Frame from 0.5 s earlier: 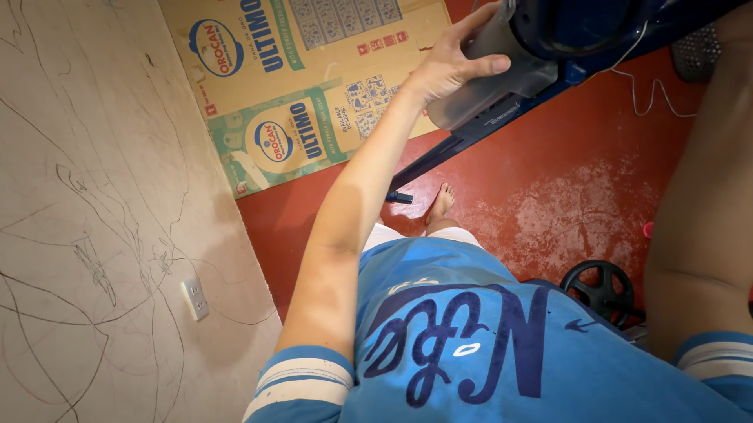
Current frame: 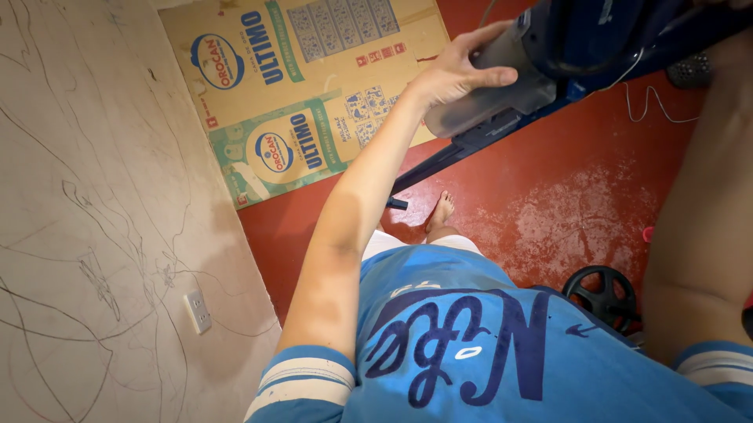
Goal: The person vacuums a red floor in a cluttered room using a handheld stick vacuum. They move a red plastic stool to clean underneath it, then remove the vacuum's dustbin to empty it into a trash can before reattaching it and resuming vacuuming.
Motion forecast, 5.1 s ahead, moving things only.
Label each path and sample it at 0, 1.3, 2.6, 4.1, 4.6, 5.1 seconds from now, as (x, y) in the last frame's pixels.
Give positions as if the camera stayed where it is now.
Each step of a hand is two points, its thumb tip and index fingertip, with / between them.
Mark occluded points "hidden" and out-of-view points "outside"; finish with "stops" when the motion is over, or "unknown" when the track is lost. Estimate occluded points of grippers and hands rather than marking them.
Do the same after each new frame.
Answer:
blue stick vacuum cleaner: (532, 85) (579, 52) (554, 85) (504, 179) (535, 224) (547, 240)
left hand: (511, 83)/(512, 23) (526, 121)/(492, 23) (493, 141)/(463, 63) (430, 224)/(400, 229) (484, 249)/(468, 254) (546, 266)/(530, 267)
right hand: outside/(747, 17) outside (714, 90)/(743, 68) (564, 155)/(556, 144) (568, 196)/(566, 206) (568, 234)/(570, 224)

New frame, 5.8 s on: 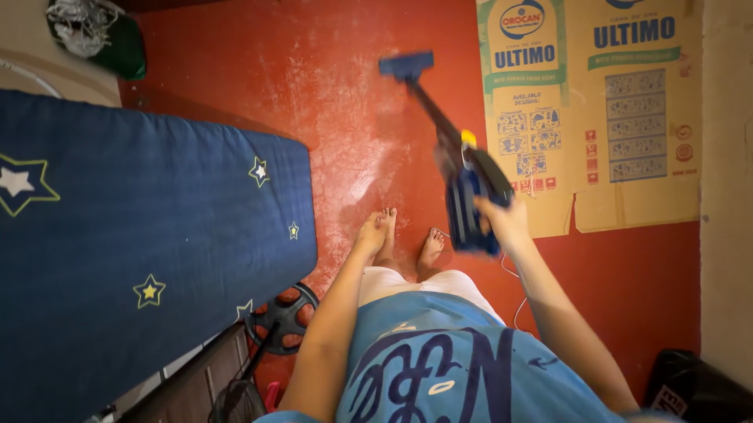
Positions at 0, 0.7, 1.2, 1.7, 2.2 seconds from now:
blue stick vacuum cleaner: (464, 179) (454, 149) (562, 248) (475, 147) (478, 62)
left hand: (384, 222)/(382, 216) (374, 265)/(371, 255) (419, 226)/(420, 218) (377, 227)/(376, 220) (379, 159)/(377, 154)
right hand: (476, 201)/(481, 204) (465, 166)/(470, 167) (594, 278)/(606, 283) (494, 176)/(499, 180) (513, 89)/(522, 87)

